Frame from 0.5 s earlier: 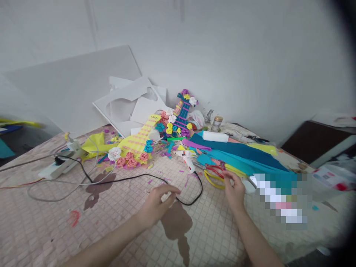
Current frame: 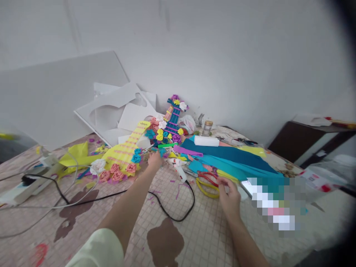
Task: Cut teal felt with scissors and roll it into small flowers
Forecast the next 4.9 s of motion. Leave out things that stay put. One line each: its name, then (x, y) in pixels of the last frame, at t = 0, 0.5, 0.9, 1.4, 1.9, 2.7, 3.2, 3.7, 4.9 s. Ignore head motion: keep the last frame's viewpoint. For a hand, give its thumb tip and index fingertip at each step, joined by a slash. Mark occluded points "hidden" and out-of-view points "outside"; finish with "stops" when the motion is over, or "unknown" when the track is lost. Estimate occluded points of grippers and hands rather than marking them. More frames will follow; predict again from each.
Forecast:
small teal felt piece: (196, 167) (196, 167) (196, 168) (194, 166) (176, 193) (161, 191) (164, 189) (163, 191) (163, 205)
left hand: (164, 156)/(161, 153) (164, 152)/(163, 149) (157, 167)/(160, 160) (156, 188)/(160, 180) (172, 196)/(173, 196) (154, 190)/(156, 192) (158, 187)/(160, 185) (159, 190)/(157, 186) (162, 198)/(162, 201)
right hand: (220, 182)/(219, 180) (213, 179)/(209, 176) (195, 169)/(194, 167) (198, 164)/(197, 168) (183, 193)/(182, 194) (164, 190)/(166, 190) (171, 188)/(170, 186) (169, 187)/(166, 181) (160, 195)/(160, 195)

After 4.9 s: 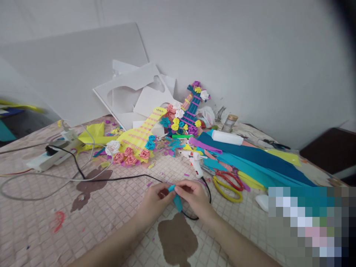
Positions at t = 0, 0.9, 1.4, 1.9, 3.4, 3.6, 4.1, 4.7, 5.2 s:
small teal felt piece: (176, 198) (177, 196) (178, 197) (177, 200) (176, 194) (176, 194) (177, 192) (177, 190) (175, 187)
left hand: (176, 191)/(176, 194) (175, 189)/(176, 188) (175, 190)/(177, 189) (174, 188)/(176, 191) (185, 201)/(182, 204) (183, 199)/(182, 203) (184, 198)/(185, 206) (181, 195)/(183, 203) (175, 191)/(175, 202)
right hand: (175, 188)/(175, 188) (176, 189)/(174, 190) (177, 189)/(175, 190) (177, 189)/(175, 190) (178, 185)/(178, 188) (178, 185)/(178, 187) (181, 183)/(180, 186) (182, 182)/(182, 185) (174, 190)/(173, 195)

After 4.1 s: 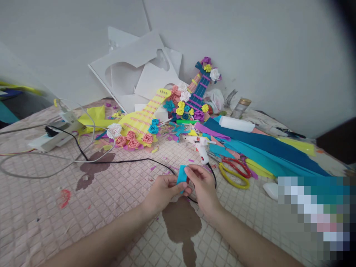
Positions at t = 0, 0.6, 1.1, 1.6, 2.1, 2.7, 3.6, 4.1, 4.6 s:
small teal felt piece: (182, 177) (182, 175) (179, 172) (178, 171) (180, 174) (181, 170) (181, 169) (175, 173) (174, 171)
left hand: (190, 183)/(190, 190) (186, 180)/(188, 188) (179, 176)/(179, 186) (182, 177)/(183, 183) (182, 176)/(183, 185) (178, 171)/(181, 176) (175, 167)/(179, 175) (180, 174)/(180, 182) (179, 173)/(178, 177)
right hand: (186, 167)/(185, 171) (187, 167)/(187, 169) (179, 174)/(178, 179) (186, 167)/(186, 170) (188, 168)/(182, 164) (186, 166)/(187, 172) (187, 166)/(186, 168) (184, 168)/(182, 172) (231, 174)/(226, 163)

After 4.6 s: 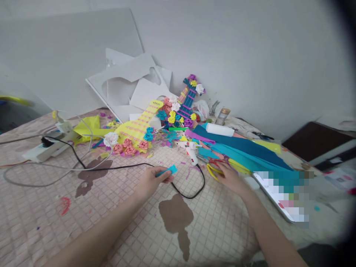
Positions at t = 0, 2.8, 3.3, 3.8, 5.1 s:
scissors with red and yellow handles: (215, 169) (176, 181) (174, 183) hidden (172, 183)
small teal felt piece: (169, 171) (153, 159) (152, 161) stops
left hand: (173, 172)/(172, 176) (155, 159)/(153, 161) stops
right hand: (217, 172)/(213, 163) (172, 187)/(172, 186) (168, 196)/(168, 190) unknown

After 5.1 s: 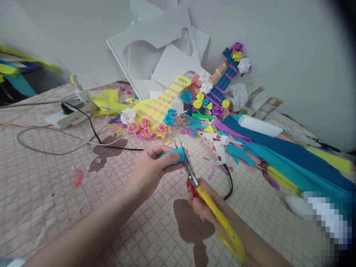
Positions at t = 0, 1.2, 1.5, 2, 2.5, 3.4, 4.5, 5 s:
scissors with red and yellow handles: (199, 188) (199, 188) (198, 188) (198, 188) (198, 188) (198, 188) (212, 180) (260, 162)
small teal felt piece: (175, 155) (174, 155) (174, 155) (174, 155) (174, 156) (174, 156) (169, 147) (197, 147)
left hand: (182, 154)/(178, 155) (182, 154)/(176, 156) (181, 154)/(177, 156) (181, 152)/(176, 154) (180, 152)/(176, 154) (179, 153)/(175, 155) (174, 143)/(170, 146) (203, 121)/(200, 120)
right hand: (192, 197)/(188, 191) (191, 196)/(191, 197) (190, 195)/(192, 195) (189, 194)/(192, 196) (187, 196)/(192, 195) (188, 196)/(193, 196) (212, 174)/(201, 188) (264, 149)/(245, 168)

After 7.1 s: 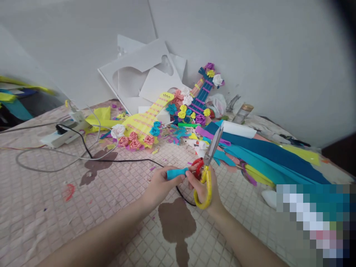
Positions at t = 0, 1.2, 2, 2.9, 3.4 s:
scissors with red and yellow handles: (204, 172) (186, 181) (180, 186) stops
small teal felt piece: (176, 174) (158, 157) (155, 155) stops
left hand: (186, 176)/(184, 177) (162, 155)/(159, 157) (162, 153)/(158, 156) (164, 155)/(162, 156) (164, 156)/(160, 157)
right hand: (186, 172)/(194, 170) (174, 194)/(177, 185) (168, 198)/(172, 190) (168, 198)/(174, 192) (169, 195)/(174, 194)

